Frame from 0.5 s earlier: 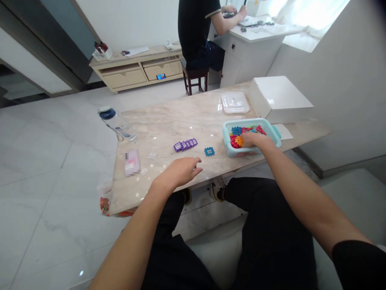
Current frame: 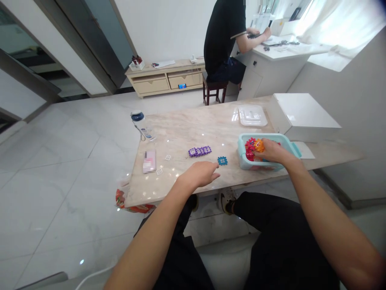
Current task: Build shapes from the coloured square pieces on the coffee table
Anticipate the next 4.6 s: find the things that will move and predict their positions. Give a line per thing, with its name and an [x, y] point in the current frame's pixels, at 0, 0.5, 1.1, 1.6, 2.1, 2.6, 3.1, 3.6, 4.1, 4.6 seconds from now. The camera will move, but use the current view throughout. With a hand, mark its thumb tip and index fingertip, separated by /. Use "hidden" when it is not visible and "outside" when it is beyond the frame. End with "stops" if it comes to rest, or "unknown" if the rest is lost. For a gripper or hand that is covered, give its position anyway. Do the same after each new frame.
stack of orange and red square pieces: [255, 146] [267, 137] [201, 153] [196, 153] [195, 151] [201, 155] [195, 152] [187, 157] [179, 162] [185, 160]
bunch of orange square pieces: hidden hidden hidden hidden hidden [208, 156] [211, 158] [196, 165] [197, 167] [199, 166]
left hand: [219, 175]/[217, 170] [213, 174]/[212, 170] [200, 142]/[201, 146] [201, 151]/[199, 150] [200, 147]/[196, 149] [203, 149]/[203, 153] [196, 150]/[196, 151] [181, 156]/[183, 156] [176, 157]/[178, 157] [184, 156]/[185, 157]
right hand: [254, 154]/[261, 149] [260, 144]/[268, 141] [199, 161]/[201, 153] [193, 163]/[198, 152] [193, 160]/[194, 155] [200, 161]/[205, 154] [208, 165]/[209, 156] [195, 169]/[196, 162] [201, 155]/[202, 159] [206, 163]/[205, 162]

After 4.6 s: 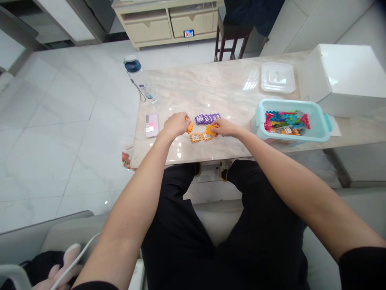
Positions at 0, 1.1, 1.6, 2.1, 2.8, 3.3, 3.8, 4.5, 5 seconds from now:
stack of orange and red square pieces: [189, 126] [184, 133] [183, 134] [184, 136] [181, 135] [181, 133] stops
bunch of orange square pieces: [204, 135] [199, 136] [198, 137] [197, 138] [199, 137] [198, 138] [201, 137] [202, 137] [207, 137]
left hand: [189, 121]/[189, 122] [183, 129]/[184, 130] [182, 129]/[183, 130] [184, 133]/[184, 133] [179, 130]/[178, 125] [181, 128]/[178, 123] stops
right hand: [213, 131]/[211, 131] [199, 132]/[195, 133] [207, 139]/[203, 130] [199, 143]/[197, 134] [203, 140]/[202, 129] [206, 137]/[200, 131] [206, 134]/[203, 128] [214, 140]/[212, 132] [218, 142]/[217, 131]

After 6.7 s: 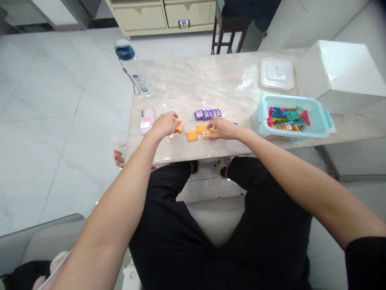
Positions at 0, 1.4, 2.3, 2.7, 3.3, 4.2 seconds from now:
stack of orange and red square pieces: [179, 127] [179, 127] [179, 134] [227, 224] [203, 211] [204, 217]
left hand: [180, 122]/[178, 119] [179, 121]/[178, 119] [181, 128]/[177, 122] [219, 233]/[211, 194] [196, 208]/[200, 195] [207, 219]/[204, 203]
right hand: [209, 138]/[208, 130] [201, 133]/[197, 124] [224, 130]/[222, 119] [258, 217]/[261, 198] [240, 229]/[244, 213] [262, 225]/[270, 208]

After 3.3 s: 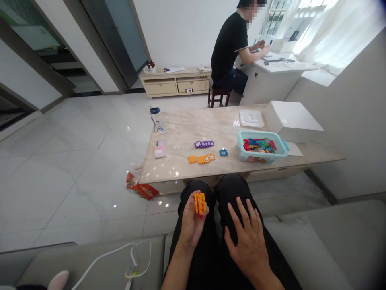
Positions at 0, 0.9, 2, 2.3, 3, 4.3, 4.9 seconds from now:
stack of orange and red square pieces: [200, 203] [202, 210] [238, 228] [252, 223] [212, 214] outside [218, 262]
left hand: [194, 198]/[198, 193] [202, 205]/[201, 198] [230, 217]/[225, 206] [239, 209]/[232, 202] [200, 212]/[201, 205] outside [230, 265]/[226, 255]
right hand: [230, 227]/[228, 204] [246, 221]/[247, 202] [263, 223]/[266, 205] [269, 231]/[268, 209] [205, 210]/[195, 204] outside [209, 273]/[196, 245]

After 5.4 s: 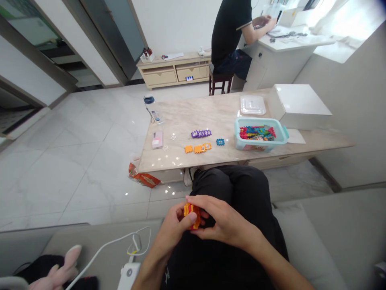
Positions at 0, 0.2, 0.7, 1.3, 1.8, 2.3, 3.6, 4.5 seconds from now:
stack of orange and red square pieces: [192, 215] [193, 211] [185, 164] [196, 147] [193, 149] stops
left hand: [199, 213]/[203, 212] [196, 209]/[201, 200] [192, 163]/[189, 163] [201, 148]/[194, 148] [198, 148]/[190, 147] [229, 172]/[225, 162] [224, 192]/[226, 174] [225, 191]/[226, 174]
right hand: [195, 232]/[186, 200] [196, 220]/[188, 197] [233, 178]/[234, 162] [249, 165]/[247, 160] [249, 166]/[247, 161] [250, 165]/[248, 161] [244, 138]/[240, 129] [242, 140]/[241, 133]

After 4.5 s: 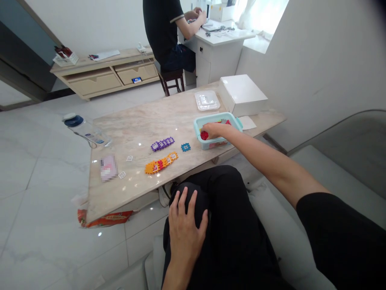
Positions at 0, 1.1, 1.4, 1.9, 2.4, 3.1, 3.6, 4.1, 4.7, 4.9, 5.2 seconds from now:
bunch of red square pieces: [204, 135] [204, 136] [205, 134] [205, 136] [204, 137] [205, 137] [206, 139] [206, 139] [206, 137] [207, 133] [212, 114]
left hand: [201, 209]/[196, 190] [206, 204]/[203, 187] [207, 203]/[204, 186] [207, 202]/[206, 185] [208, 201]/[206, 184] [208, 202]/[206, 185] [208, 202]/[206, 185] [209, 202]/[207, 186] [206, 207]/[203, 189] [208, 204]/[205, 186] [209, 202]/[207, 185]
right hand: [206, 142]/[203, 135] [207, 138]/[204, 136] [207, 140]/[203, 134] [207, 139]/[203, 138] [209, 140]/[205, 138] [211, 141]/[206, 140] [210, 139]/[206, 139] [211, 142]/[207, 139] [209, 142]/[208, 139] [208, 139]/[210, 134] [208, 123]/[211, 120]

